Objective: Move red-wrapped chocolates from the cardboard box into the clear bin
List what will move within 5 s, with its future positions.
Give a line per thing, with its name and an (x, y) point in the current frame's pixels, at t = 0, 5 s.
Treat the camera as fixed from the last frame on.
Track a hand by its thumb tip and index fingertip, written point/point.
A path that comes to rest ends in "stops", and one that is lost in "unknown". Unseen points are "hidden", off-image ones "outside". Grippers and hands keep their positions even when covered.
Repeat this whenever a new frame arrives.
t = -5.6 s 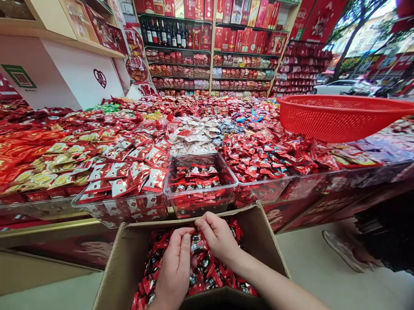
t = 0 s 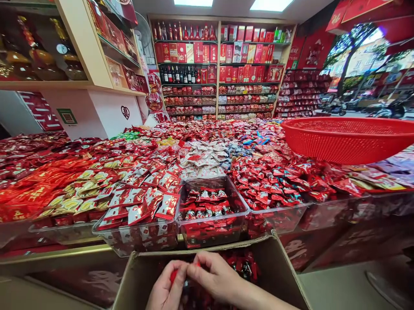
left hand: (185, 264)/(190, 260) (150, 275)/(152, 263)
right hand: (190, 269)/(198, 279) outside/(210, 306)

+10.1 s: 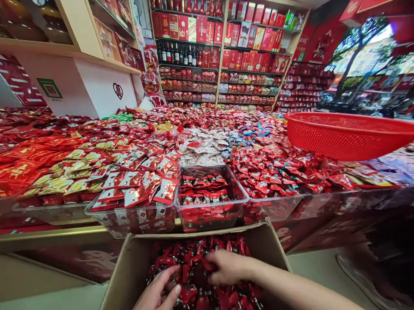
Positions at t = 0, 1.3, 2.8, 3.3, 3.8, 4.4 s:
red and black wrapped chocolate: (208, 266) (223, 220) hidden hidden hidden hidden
red and black wrapped chocolate: hidden hidden hidden hidden (197, 268) (208, 256)
right hand: (212, 287)/(207, 279) (228, 215)/(226, 220) (202, 234)/(197, 241) (232, 297)/(214, 265) (200, 258)/(196, 249) (212, 240)/(220, 258)

